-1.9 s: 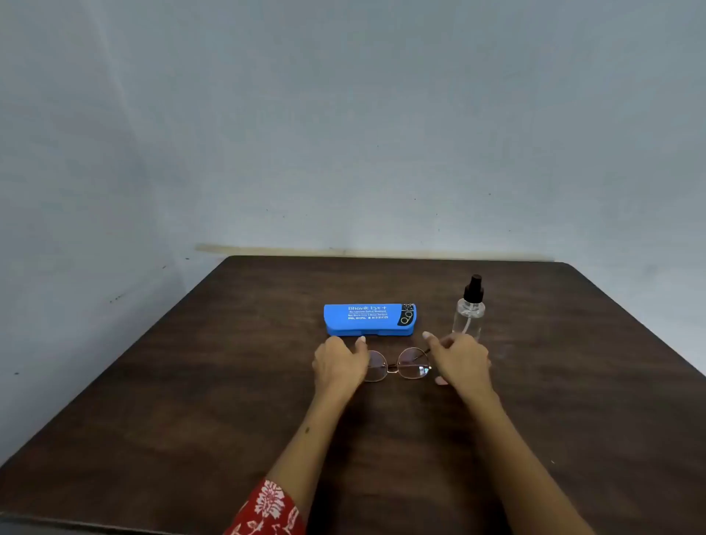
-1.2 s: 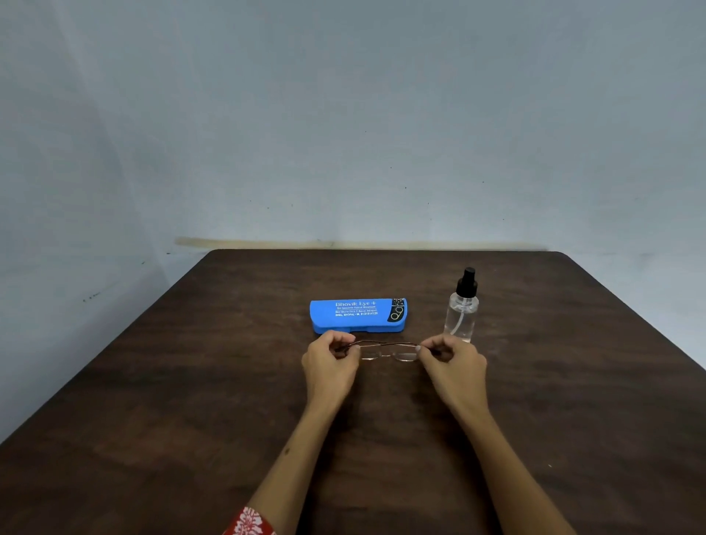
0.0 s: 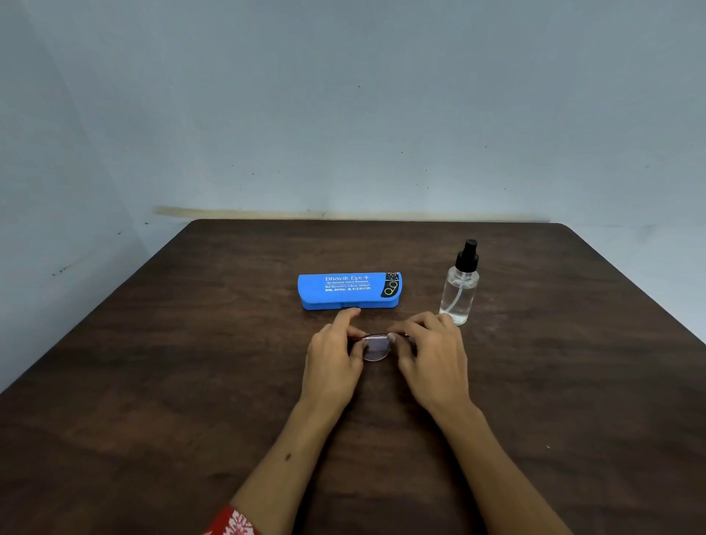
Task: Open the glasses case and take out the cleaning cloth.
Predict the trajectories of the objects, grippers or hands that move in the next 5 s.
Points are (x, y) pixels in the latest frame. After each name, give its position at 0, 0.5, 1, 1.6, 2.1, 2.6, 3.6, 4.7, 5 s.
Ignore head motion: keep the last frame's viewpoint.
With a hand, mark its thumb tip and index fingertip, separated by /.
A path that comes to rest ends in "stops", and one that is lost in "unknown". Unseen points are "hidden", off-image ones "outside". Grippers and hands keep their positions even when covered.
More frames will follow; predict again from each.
blue glasses case: (350, 290) (350, 290) (350, 290) (350, 290) (350, 290) (350, 290) (299, 302) (298, 293) (292, 295)
left hand: (360, 340)/(359, 306) (372, 338)/(373, 331) (369, 353)/(372, 346) (356, 332)/(356, 328) (314, 319)/(298, 291) (303, 321)/(276, 271) (275, 322)/(256, 278) (280, 322)/(246, 266) (276, 320)/(243, 267)
right hand: (396, 334)/(392, 331) (454, 306)/(446, 304) (464, 306)/(456, 300) (462, 306)/(457, 303) (395, 302)/(383, 286) (320, 286)/(337, 262) (288, 309)/(293, 289) (290, 260)/(290, 254) (314, 256)/(319, 242)

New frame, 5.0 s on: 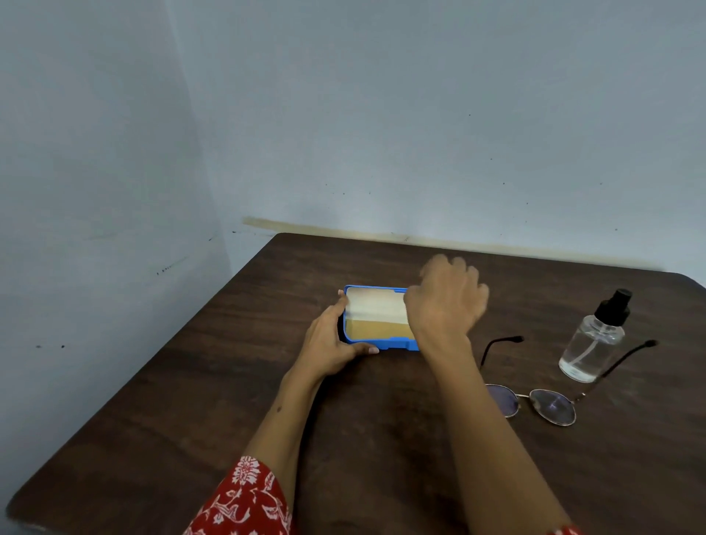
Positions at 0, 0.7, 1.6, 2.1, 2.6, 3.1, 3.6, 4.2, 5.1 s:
yellow cleaning cloth: (385, 330) (382, 331) (419, 302) (517, 431) (563, 524) (571, 471) (534, 437) (522, 454) (517, 454)
left hand: (378, 348)/(343, 288) (374, 343)/(336, 291) (385, 331)/(325, 276) (505, 437)/(508, 426) (570, 506)/(560, 473) (556, 448)/(545, 431) (529, 421)/(524, 398) (515, 424)/(508, 420) (489, 428)/(512, 436)
right hand: (429, 286)/(433, 271) (422, 325)/(423, 318) (444, 243)/(434, 225) (507, 323)/(534, 310) (578, 386)/(588, 393) (605, 473)/(579, 456) (547, 413)/(533, 406) (536, 439)/(522, 415) (533, 441)/(522, 446)

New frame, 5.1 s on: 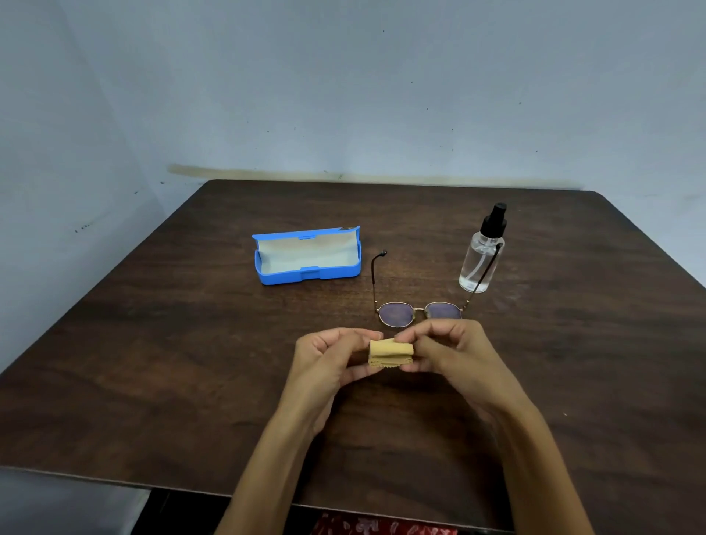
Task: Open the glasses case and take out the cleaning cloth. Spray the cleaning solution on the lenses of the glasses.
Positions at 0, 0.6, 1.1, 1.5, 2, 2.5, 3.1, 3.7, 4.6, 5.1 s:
metal-framed glasses: (419, 310) (419, 310) (419, 310) (419, 310) (419, 310) (419, 310) (421, 311) (417, 274) (402, 264) (396, 258)
yellow cleaning cloth: (390, 353) (395, 380) stops
clear spray bottle with black nozzle: (483, 252) (483, 252) (483, 252) (483, 252) (540, 275) (486, 331) (474, 319) (434, 279) (418, 289) (445, 290)
left hand: (369, 336)/(385, 339) (388, 371)/(394, 361) (558, 382)/(531, 347) (577, 277)/(484, 270) (582, 294)/(520, 276) (459, 333)/(461, 332) (381, 308)/(378, 296) (383, 275)/(386, 268) (364, 262)/(364, 257) (356, 261)/(356, 256)
right hand: (409, 342)/(393, 346) (402, 381)/(399, 373) (513, 302)/(518, 310) (497, 281)/(482, 240) (513, 291)/(521, 266) (468, 365)/(466, 314) (462, 309)/(429, 275) (417, 282)/(412, 219) (412, 292)/(396, 229) (442, 287)/(432, 226)

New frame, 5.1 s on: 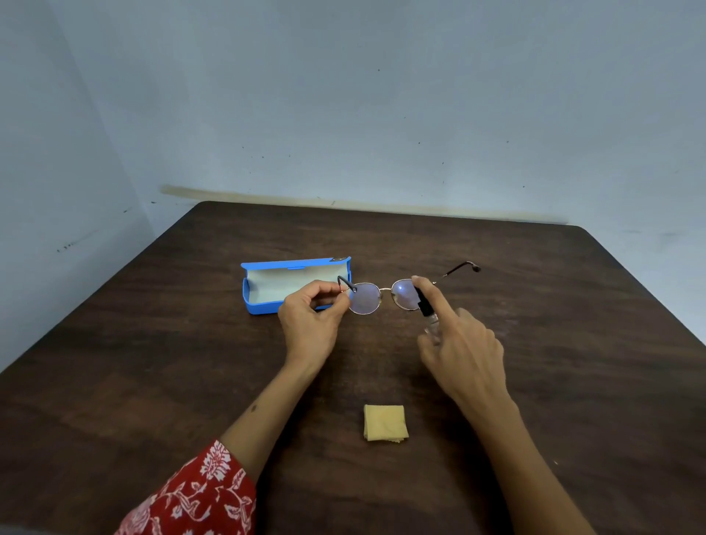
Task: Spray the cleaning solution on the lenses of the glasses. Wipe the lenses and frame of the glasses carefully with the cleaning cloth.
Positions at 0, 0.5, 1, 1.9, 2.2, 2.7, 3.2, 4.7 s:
metal-framed glasses: (386, 291) (372, 283) (379, 291) (392, 319) (386, 323) (390, 315) stops
yellow cleaning cloth: (385, 424) (385, 424) (385, 424) (382, 399) (380, 315) (375, 317) (370, 315) (371, 310)
clear spray bottle with black nozzle: (435, 328) (473, 304) (490, 291) stops
left hand: (346, 294)/(346, 289) (334, 291)/(332, 284) (340, 296)/(340, 288) (356, 321)/(355, 318) stops
right hand: (432, 324)/(422, 263) (452, 308)/(489, 255) (465, 283)/(495, 268) (368, 406)/(383, 396) (384, 319)/(374, 312) (380, 336)/(372, 324) stops

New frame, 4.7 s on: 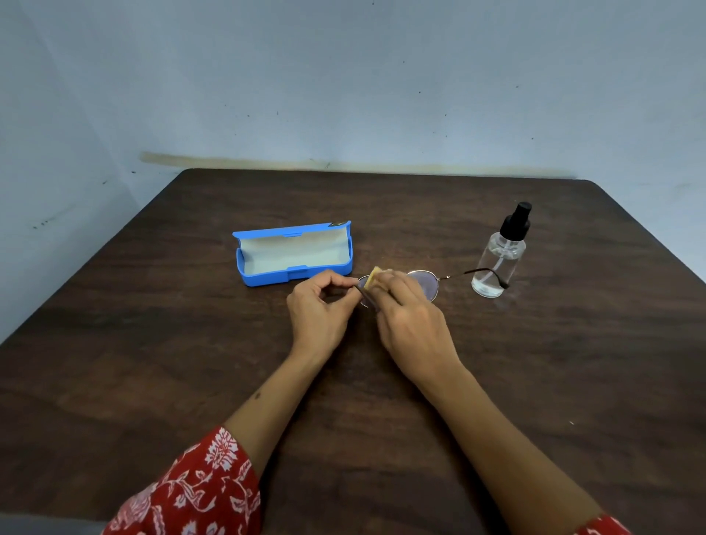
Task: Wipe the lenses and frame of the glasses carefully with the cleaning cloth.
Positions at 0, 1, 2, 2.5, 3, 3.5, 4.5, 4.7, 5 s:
metal-framed glasses: (399, 282) (399, 281) (385, 270) (399, 274) (398, 276) (380, 264) (396, 277) stops
yellow cleaning cloth: (375, 277) (379, 277) (443, 283) (438, 279) (440, 279) (398, 290) (376, 280) (371, 283) (369, 284)
left hand: (362, 287)/(361, 281) (362, 287)/(361, 281) (346, 283)/(346, 279) (358, 279)/(355, 274) (358, 278)/(354, 268) (345, 273)/(340, 265) (357, 282)/(354, 274) stops
right hand: (383, 303)/(372, 289) (383, 299)/(374, 288) (451, 291)/(438, 286) (450, 292)/(437, 283) (451, 291)/(439, 281) (410, 294)/(395, 286) (384, 306)/(373, 286) (383, 303)/(370, 287) (377, 305)/(368, 290)

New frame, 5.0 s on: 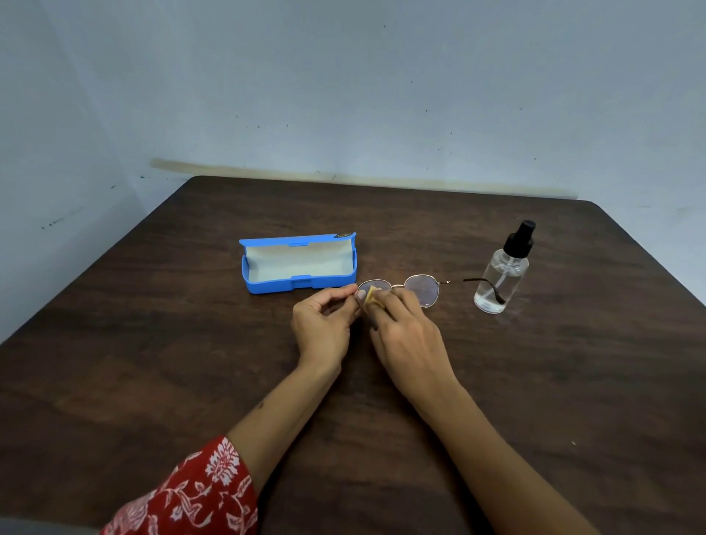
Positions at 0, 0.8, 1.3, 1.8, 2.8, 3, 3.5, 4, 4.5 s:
yellow cleaning cloth: (372, 296) (375, 290) (385, 283) (373, 292) (381, 278) (374, 296) (378, 291) (386, 278) (383, 288)
right hand: (379, 317)/(371, 302) (381, 311)/(373, 297) (392, 309)/(383, 292) (380, 310)/(370, 299) (387, 303)/(381, 285) (384, 320)/(369, 304) (385, 312)/(375, 298) (395, 307)/(389, 284) (392, 313)/(385, 295)

